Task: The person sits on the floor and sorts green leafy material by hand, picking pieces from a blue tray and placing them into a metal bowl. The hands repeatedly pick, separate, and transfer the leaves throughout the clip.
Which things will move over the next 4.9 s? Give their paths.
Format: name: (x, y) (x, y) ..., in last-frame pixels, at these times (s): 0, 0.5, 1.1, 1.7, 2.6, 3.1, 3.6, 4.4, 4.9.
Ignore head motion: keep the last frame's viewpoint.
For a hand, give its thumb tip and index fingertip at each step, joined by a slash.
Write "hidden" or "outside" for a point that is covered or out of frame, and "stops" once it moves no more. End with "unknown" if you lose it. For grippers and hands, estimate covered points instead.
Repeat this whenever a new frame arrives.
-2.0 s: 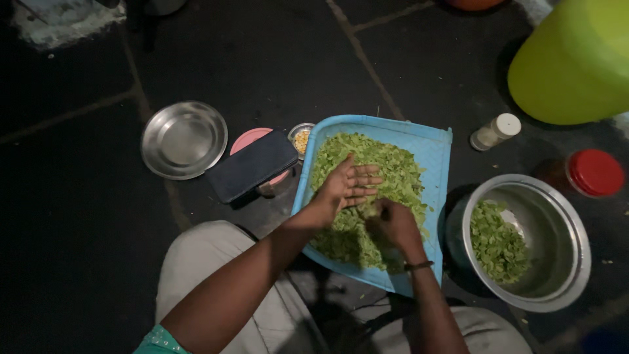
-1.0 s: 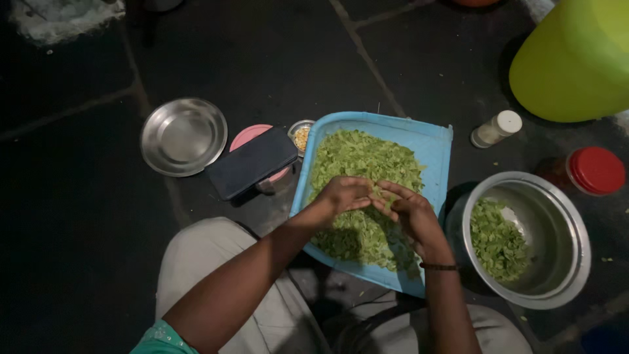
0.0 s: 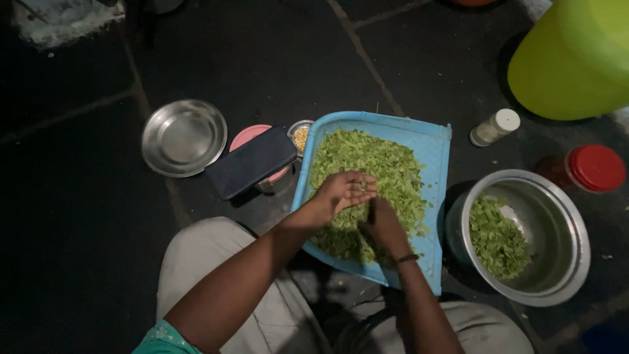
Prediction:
small bunch of green leaves: (364, 188) (374, 191) (375, 190) (371, 190) (380, 193) (383, 190) (374, 198) hidden hidden
left hand: (359, 172)/(372, 181) (350, 168)/(364, 173) (358, 175)/(366, 180) (358, 174)/(369, 180) (358, 173)/(366, 176) (354, 161)/(358, 162) (372, 186)/(381, 184) (371, 242)/(369, 244) (368, 274)/(368, 273)
right hand: (359, 220)/(366, 201) (382, 198)/(377, 188) (403, 176)/(378, 177) (387, 200)/(388, 185) (392, 194)/(386, 183) (396, 193)/(392, 179) (374, 207)/(367, 192) (499, 203)/(501, 190) (376, 212)/(376, 192)

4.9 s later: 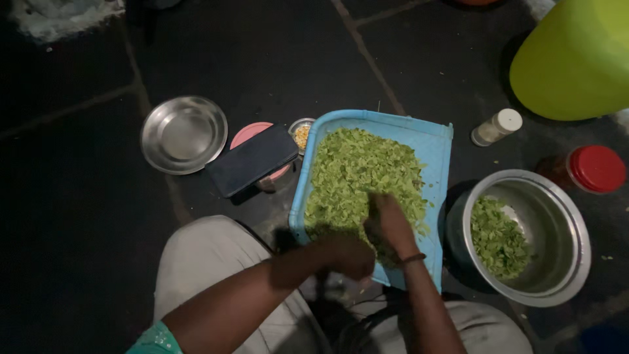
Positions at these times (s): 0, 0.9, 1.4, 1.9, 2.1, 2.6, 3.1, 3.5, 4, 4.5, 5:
small bunch of green leaves: hidden (378, 194) (383, 194) (385, 193) (409, 192) hidden hidden hidden hidden hidden hidden
left hand: (367, 273)/(367, 272) (360, 181)/(368, 188) (375, 194)/(373, 186) (370, 206)/(370, 187) (365, 237)/(369, 230) (377, 268)/(380, 267) (363, 173)/(368, 172) (366, 180)/(369, 181) (361, 178)/(369, 185) (369, 190)/(373, 186) (360, 186)/(370, 184)
right hand: (375, 211)/(376, 191) (394, 192)/(383, 183) (396, 195)/(385, 179) (395, 190)/(387, 181) (424, 181)/(405, 173) (516, 199)/(532, 192) (362, 220)/(364, 211) (363, 232)/(380, 221) (382, 204)/(370, 188) (382, 196)/(378, 192) (387, 201)/(375, 185)

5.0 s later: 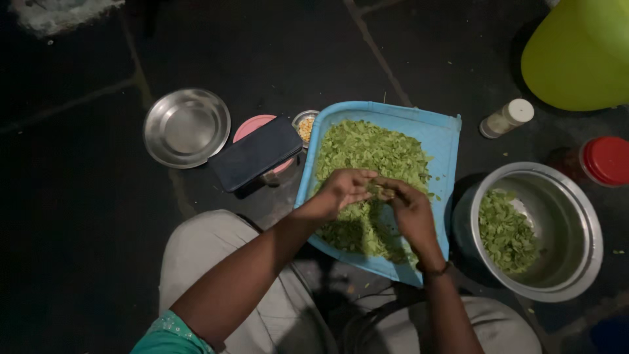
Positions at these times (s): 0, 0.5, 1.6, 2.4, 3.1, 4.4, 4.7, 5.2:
small bunch of green leaves: hidden hidden hidden (384, 182) (376, 196) (373, 188) (362, 189) (370, 204)
left hand: (364, 179)/(374, 177) (364, 165)/(375, 165) (355, 151)/(372, 163) (364, 162)/(373, 170) (365, 171)/(362, 172) (357, 169)/(373, 178) (360, 166)/(374, 174) (365, 174)/(358, 163)
right hand: (391, 194)/(378, 178) (398, 197)/(393, 176) (470, 190)/(483, 183) (386, 193)/(381, 177) (381, 190)/(380, 187) (401, 174)/(375, 156) (407, 175)/(401, 168) (369, 215)/(376, 207)

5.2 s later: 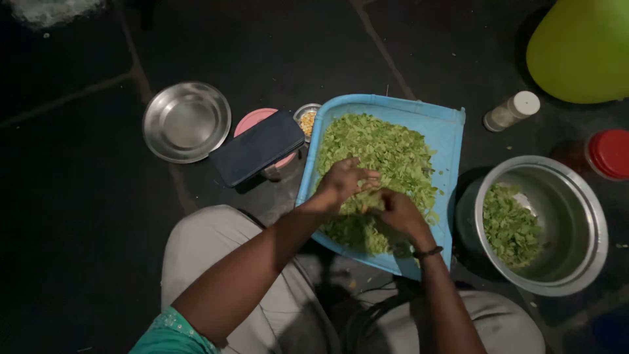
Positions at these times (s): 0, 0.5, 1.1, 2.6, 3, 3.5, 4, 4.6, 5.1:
small bunch of green leaves: (371, 200) (388, 183) (379, 184) (387, 186) (369, 192) (372, 181) (373, 181) (395, 184) hidden
left hand: (366, 169)/(359, 158) (366, 163)/(359, 154) (366, 167)/(379, 177) (361, 159)/(369, 161) (367, 167)/(380, 173) (366, 153)/(382, 166) (363, 155)/(369, 159) (374, 188)/(385, 174) (357, 180)/(365, 173)
right hand: (370, 211)/(378, 203) (399, 179)/(390, 175) (387, 183)/(381, 171) (401, 197)/(389, 178) (388, 188)/(375, 176) (380, 189)/(379, 179) (400, 179)/(394, 170) (418, 174)/(400, 166) (562, 201)/(553, 192)

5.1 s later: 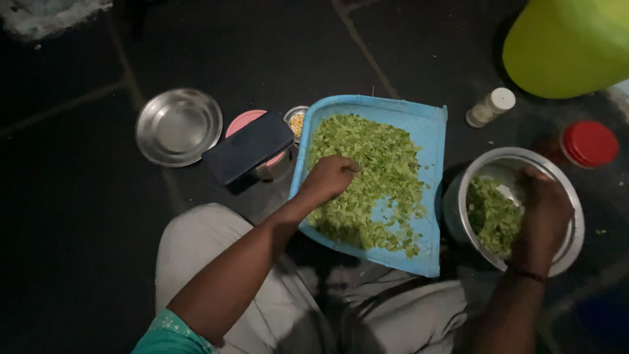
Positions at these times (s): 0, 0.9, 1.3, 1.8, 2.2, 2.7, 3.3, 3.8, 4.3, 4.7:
small bunch of green leaves: hidden (385, 207) (387, 196) (375, 186) (371, 184) (370, 190) (439, 184) hidden hidden hidden
left hand: (348, 175)/(355, 169) (357, 196)/(358, 186) (343, 188)/(349, 185) (355, 185)/(363, 185) (357, 186)/(363, 181) (363, 186)/(361, 180) (350, 186)/(345, 171) (353, 186)/(351, 176) (348, 182)/(347, 173) (350, 190)/(355, 183)
right hand: (534, 184)/(526, 178) (381, 214)/(377, 201) (405, 183)/(388, 182) (387, 174)/(370, 170) (376, 183)/(365, 176) (375, 184)/(364, 185) (463, 169)/(441, 163) (397, 191)/(399, 182) (373, 196)/(368, 180) (388, 176)/(367, 174)

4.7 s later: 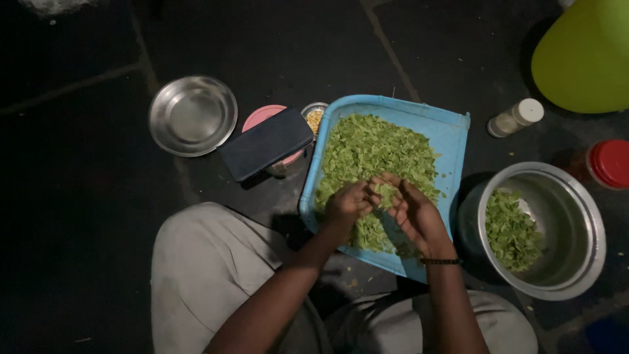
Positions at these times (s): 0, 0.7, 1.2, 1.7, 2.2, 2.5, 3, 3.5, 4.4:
small bunch of green leaves: (386, 194) (388, 188) (380, 192) (379, 193) (376, 198) (376, 185) hidden hidden hidden
left hand: (361, 189)/(366, 182) (365, 191)/(371, 179) (356, 181)/(370, 177) (359, 185)/(368, 179) (392, 199)/(392, 178) (371, 175)/(371, 158) (382, 197)/(384, 183) (350, 235)/(352, 235) (352, 242)/(355, 230)
right hand: (406, 180)/(383, 176) (399, 184)/(397, 169) (387, 190)/(391, 179) (382, 190)/(381, 184) (380, 198)/(377, 206) (392, 187)/(376, 178) (471, 195)/(470, 184) (435, 206)/(439, 194) (397, 201)/(389, 190)

